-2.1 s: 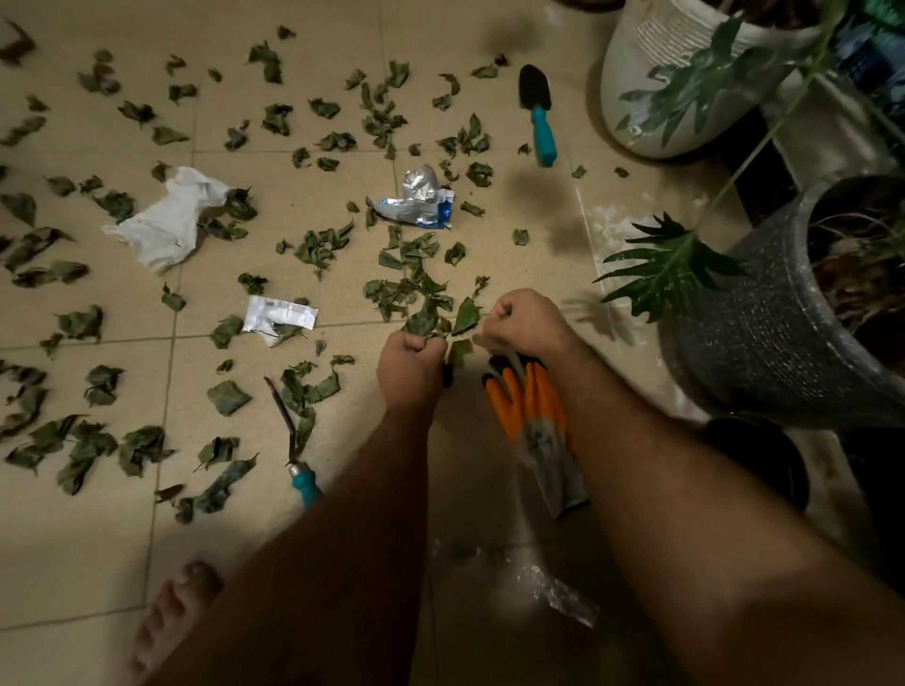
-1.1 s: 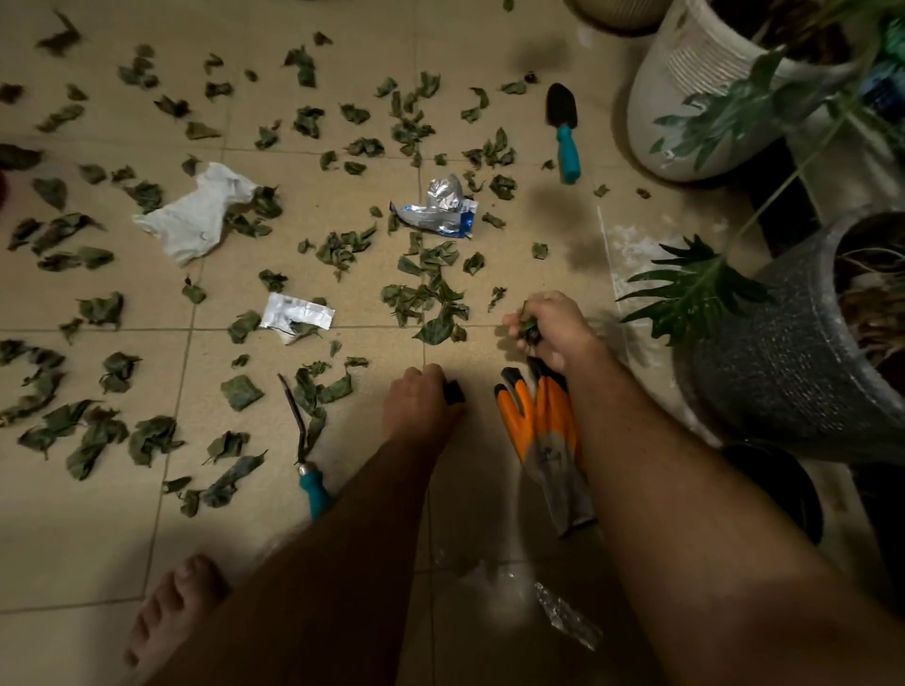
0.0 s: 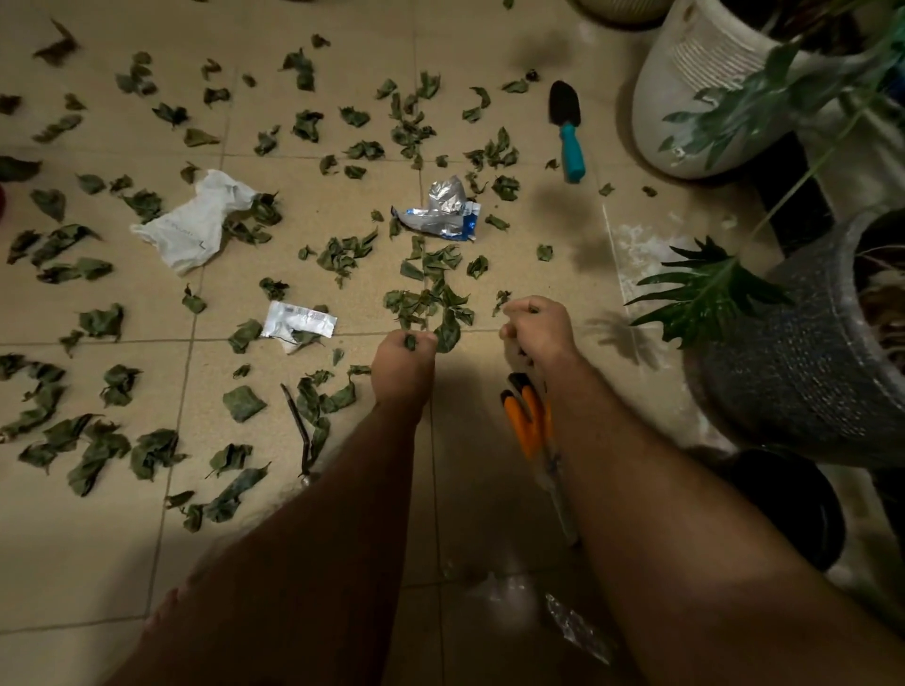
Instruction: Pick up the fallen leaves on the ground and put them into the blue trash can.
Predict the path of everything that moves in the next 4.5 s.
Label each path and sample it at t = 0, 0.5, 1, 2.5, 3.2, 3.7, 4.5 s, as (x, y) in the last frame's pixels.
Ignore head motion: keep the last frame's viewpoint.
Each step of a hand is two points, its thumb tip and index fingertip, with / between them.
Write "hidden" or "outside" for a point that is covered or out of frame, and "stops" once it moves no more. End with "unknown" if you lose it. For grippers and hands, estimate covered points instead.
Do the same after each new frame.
bunch of green leaves: (410, 341) (414, 329) hidden (429, 313) (425, 312) (425, 312) (456, 327)
bunch of green leaves: (492, 311) (508, 294) (508, 318) hidden (527, 306) (490, 306) (499, 318)
left hand: (429, 330)/(431, 345) (436, 323)/(434, 328) (459, 332)/(433, 318) (457, 309)/(447, 314) (450, 309)/(437, 313) (451, 312)/(441, 315) (451, 322)/(451, 321)
right hand: (515, 315)/(503, 309) (494, 295)/(508, 299) (499, 301)/(503, 294) (509, 315)/(514, 308) (514, 277)/(506, 281) (477, 315)/(473, 305) (493, 319)/(485, 323)

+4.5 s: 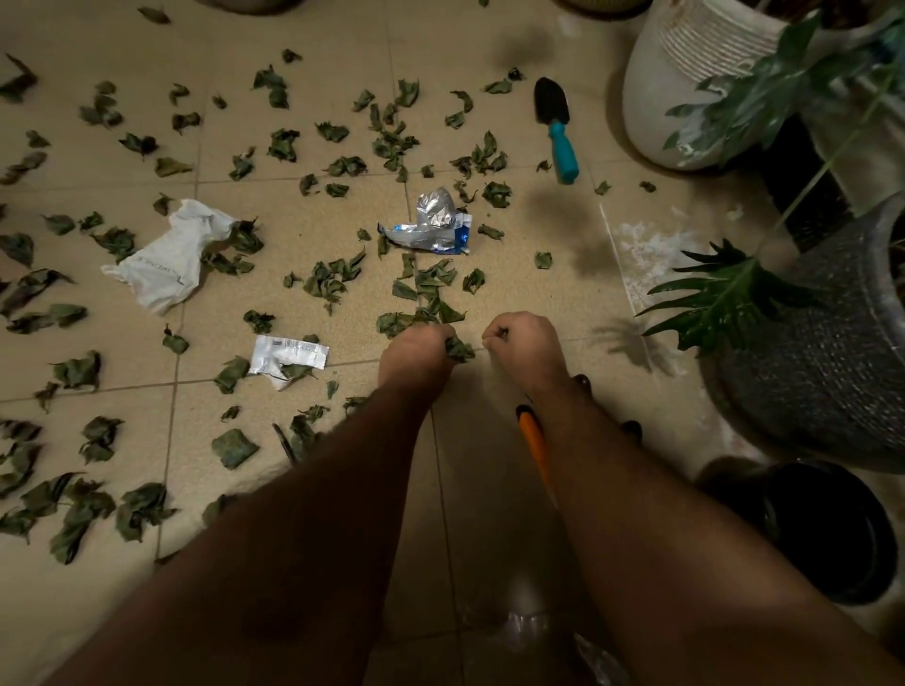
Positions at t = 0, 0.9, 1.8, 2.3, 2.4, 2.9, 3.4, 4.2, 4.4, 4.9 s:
bunch of green leaves: (455, 348) (253, 456) (315, 403) (201, 433) (200, 442) (242, 444) (284, 439) (244, 456) (236, 475) (203, 525)
bunch of green leaves: (501, 334) (356, 402) (403, 382) (336, 378) (337, 379) (352, 383) (367, 388) (352, 448) (353, 435) (334, 469)
left hand: (450, 343)/(450, 342) (240, 432)/(243, 437) (321, 409)/(302, 394) (238, 420)/(228, 419) (226, 432)/(217, 418) (282, 430)/(279, 444) (317, 435)/(294, 448) (224, 445)/(244, 448) (233, 462)/(241, 461) (178, 493)/(180, 486)
right hand: (494, 336)/(486, 340) (353, 384)/(358, 388) (378, 364)/(377, 357) (323, 392)/(335, 382) (334, 390)/(334, 391) (337, 360)/(353, 342) (347, 357)/(351, 370) (326, 452)/(365, 430) (338, 425)/(342, 439) (316, 464)/(309, 476)

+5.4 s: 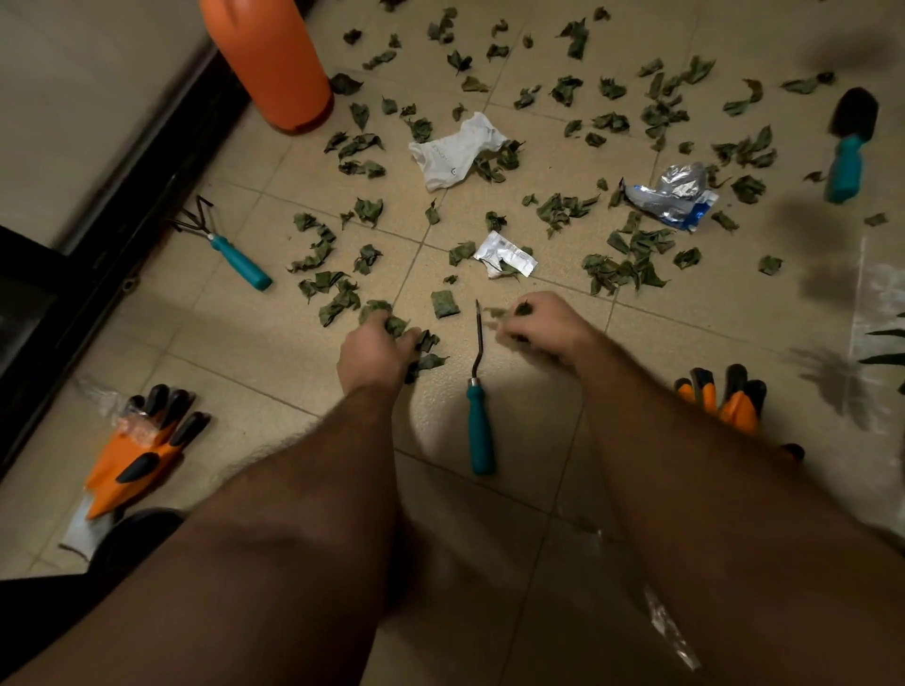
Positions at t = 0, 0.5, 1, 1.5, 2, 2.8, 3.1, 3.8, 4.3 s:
bunch of green leaves: (393, 327) (416, 369) (462, 278) (494, 278) (498, 265) outside hidden hidden hidden
bunch of green leaves: (515, 318) (512, 333) (541, 295) (551, 294) (580, 285) outside hidden hidden hidden
left hand: (414, 326)/(386, 317) (422, 371)/(411, 372) (468, 252)/(468, 251) (503, 256)/(505, 250) (497, 241)/(506, 246) outside unknown
right hand: (499, 326)/(502, 327) (494, 315)/(492, 326) (520, 268)/(517, 269) (522, 256)/(518, 270) (561, 260)/(548, 251) outside unknown

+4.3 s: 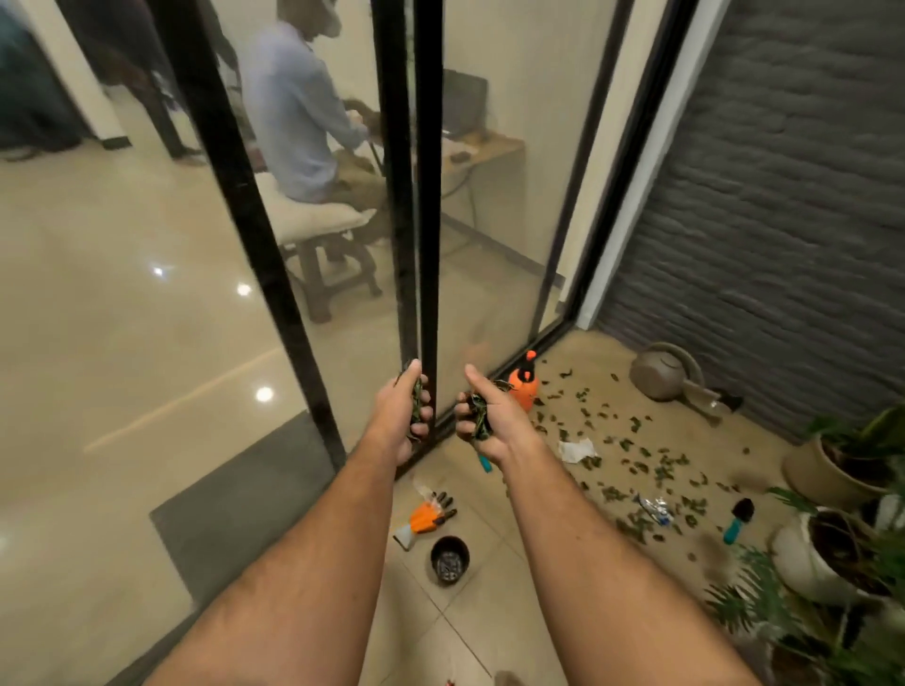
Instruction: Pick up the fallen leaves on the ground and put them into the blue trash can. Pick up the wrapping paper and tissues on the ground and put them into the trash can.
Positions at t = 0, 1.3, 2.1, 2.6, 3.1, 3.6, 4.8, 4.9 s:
bunch of green leaves: (417, 406) outside outside outside outside outside hidden hidden
bunch of green leaves: (478, 416) outside outside outside outside outside hidden hidden
left hand: (422, 363)/(426, 382) outside outside outside outside outside outside outside/(4, 680)
right hand: (460, 371)/(461, 389) outside outside outside outside outside outside/(118, 681) outside

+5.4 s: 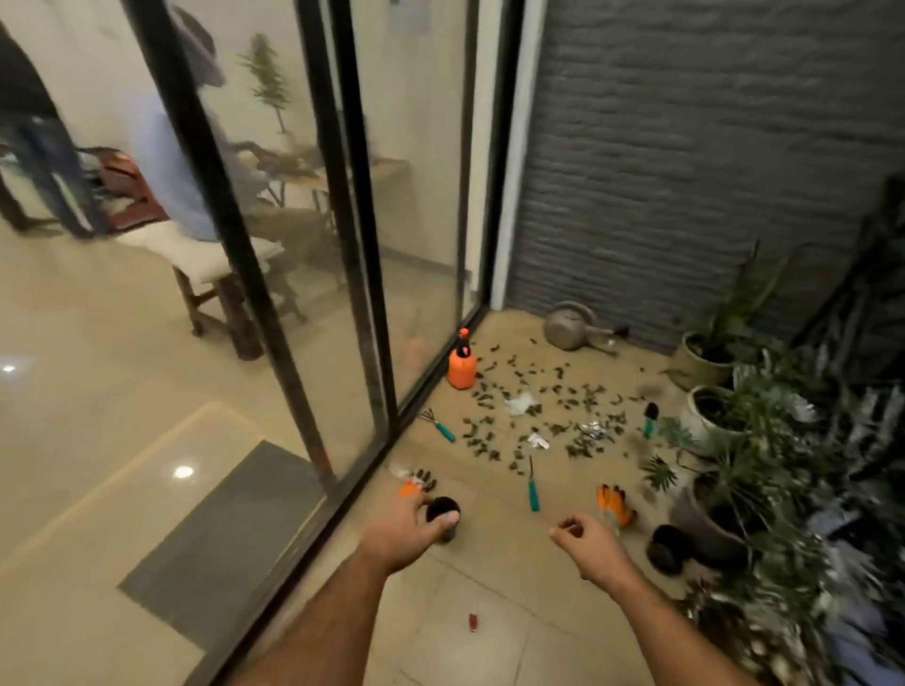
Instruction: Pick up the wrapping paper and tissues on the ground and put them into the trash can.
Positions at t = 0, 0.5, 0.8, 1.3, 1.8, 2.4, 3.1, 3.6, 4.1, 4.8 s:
left hand: (463, 512)/(434, 502) (511, 449)/(488, 448) (496, 401)/(478, 405) (517, 368)/(500, 376) (540, 375)/(524, 382) (518, 429)/(510, 430) (515, 436)/(515, 433) (528, 437)/(529, 427) (523, 435)/(526, 434) (523, 451)/(518, 443)
right hand: (549, 531)/(557, 534) (575, 479)/(578, 482) (565, 426)/(568, 433) (578, 388)/(579, 392) (562, 378)/(561, 380) (534, 434)/(535, 432) (537, 443)/(536, 440) (549, 447)/(549, 447) (556, 453)/(552, 451) (544, 438)/(546, 442)

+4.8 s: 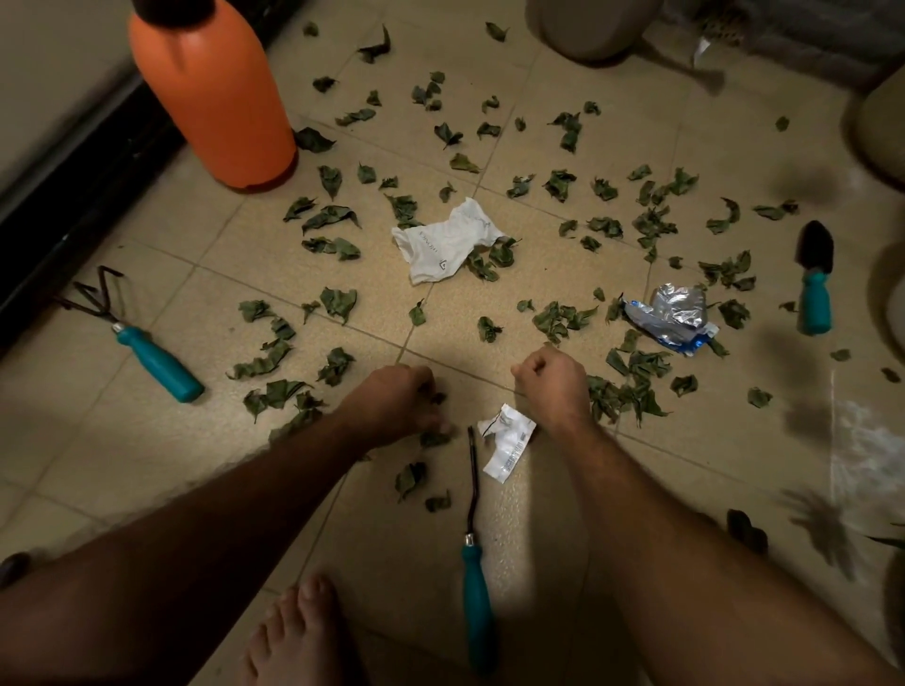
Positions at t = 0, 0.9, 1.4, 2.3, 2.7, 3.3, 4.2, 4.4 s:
handful of dry green leaves: (434, 399) (350, 443) (410, 472) (253, 483) (322, 454) (295, 477) (300, 428) (286, 435)
handful of dry green leaves: hidden hidden (480, 436) (400, 455) (372, 447) (336, 437) (392, 429) (375, 437)
left hand: (448, 423)/(432, 388) (360, 413)/(369, 399) (419, 484)/(414, 451) (254, 444)/(264, 436) (343, 461)/(323, 433) (309, 477)/(296, 479) (302, 429)/(286, 418) (295, 440)/(282, 442)
right hand: (520, 364)/(526, 376) (455, 419)/(478, 424) (466, 418)/(455, 414) (400, 442)/(388, 442) (356, 390)/(373, 416) (339, 440)/(351, 441) (361, 397)/(368, 416) (347, 417)/(344, 411)

